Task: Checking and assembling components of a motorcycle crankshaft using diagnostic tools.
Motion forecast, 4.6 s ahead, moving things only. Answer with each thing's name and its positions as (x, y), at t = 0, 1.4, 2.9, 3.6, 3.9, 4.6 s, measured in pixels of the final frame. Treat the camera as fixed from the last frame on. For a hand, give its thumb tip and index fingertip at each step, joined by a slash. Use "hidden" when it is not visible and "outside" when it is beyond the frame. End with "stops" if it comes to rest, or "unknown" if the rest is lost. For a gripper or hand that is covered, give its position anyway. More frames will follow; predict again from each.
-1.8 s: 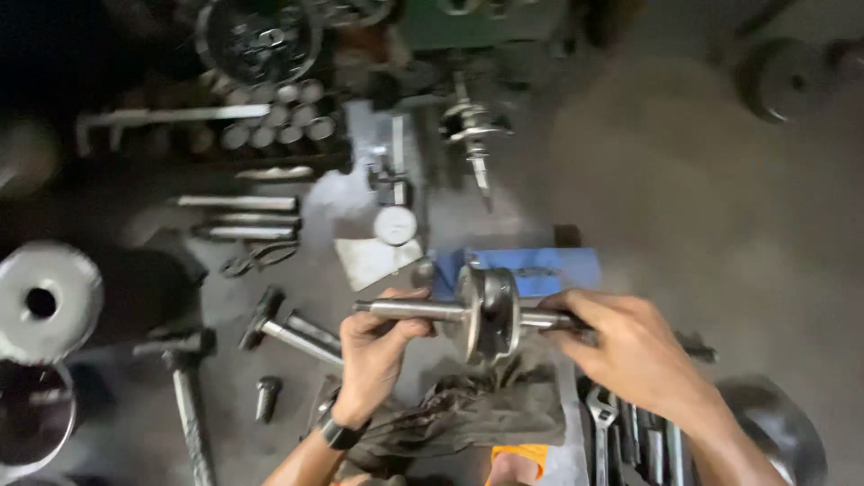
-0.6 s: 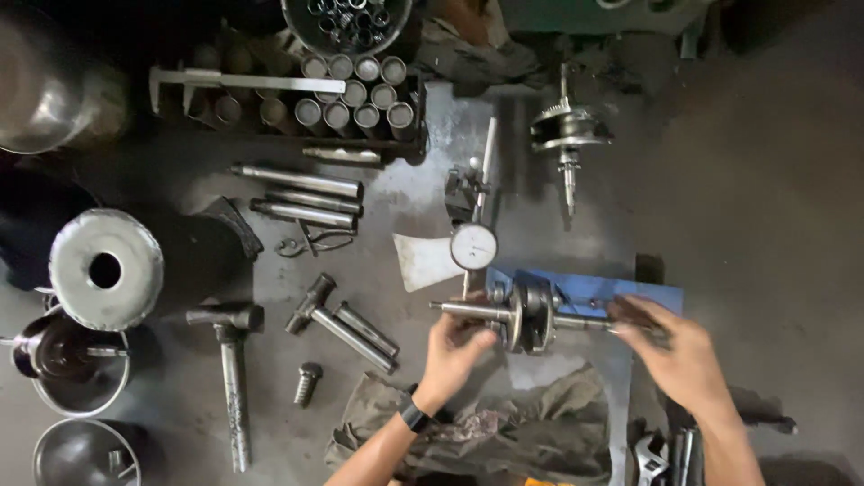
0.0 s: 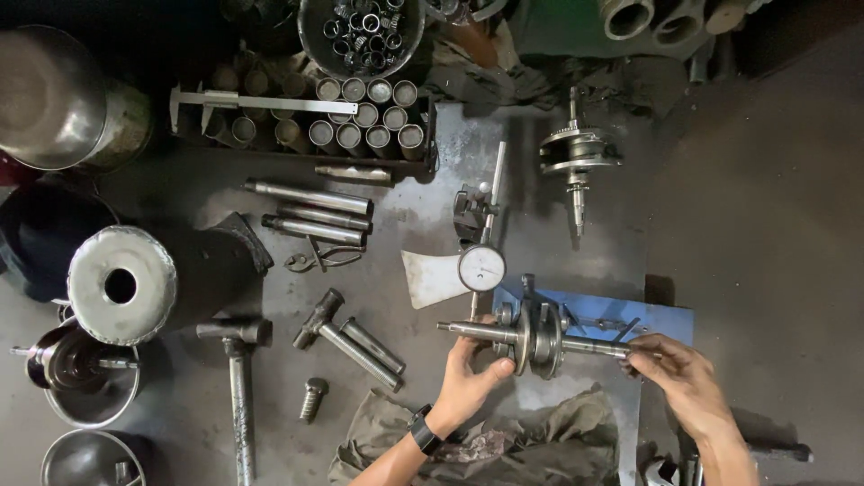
steel crankshaft with connecting rod: (537, 339) (535, 348) (554, 365) (539, 345) stops
left hand: (510, 365)/(495, 322) (481, 357)/(476, 335) (488, 365)/(494, 351) (508, 380)/(498, 346) stops
right hand: (635, 358)/(628, 352) (529, 336)/(533, 292) (614, 395)/(612, 364) (613, 346)/(606, 370) (611, 361)/(606, 355) (606, 369)/(605, 347)

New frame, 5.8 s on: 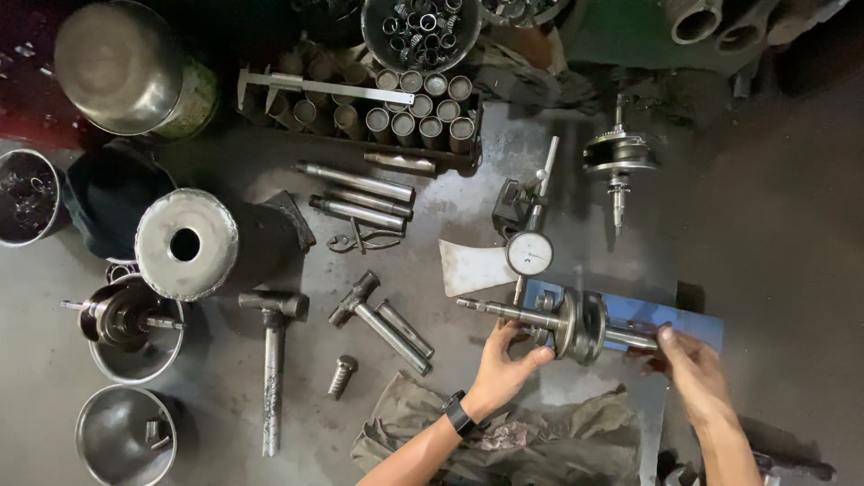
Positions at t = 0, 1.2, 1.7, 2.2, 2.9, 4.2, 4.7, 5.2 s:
steel crankshaft with connecting rod: (581, 325) (588, 327) (589, 329) (588, 327) (575, 320) (389, 387) outside hidden
dirty grey-brown rag: (502, 435) (502, 435) (502, 435) (502, 435) (502, 435) hidden (113, 279) hidden
left hand: (550, 353)/(537, 326) (554, 357)/(537, 316) (554, 358)/(535, 314) (553, 357)/(535, 312) (543, 348)/(532, 318) (340, 361)/(374, 357) unknown
right hand: (656, 334)/(642, 336) (661, 342)/(655, 338) (657, 344)/(654, 342) (656, 350)/(656, 342) (685, 320)/(658, 314) unknown

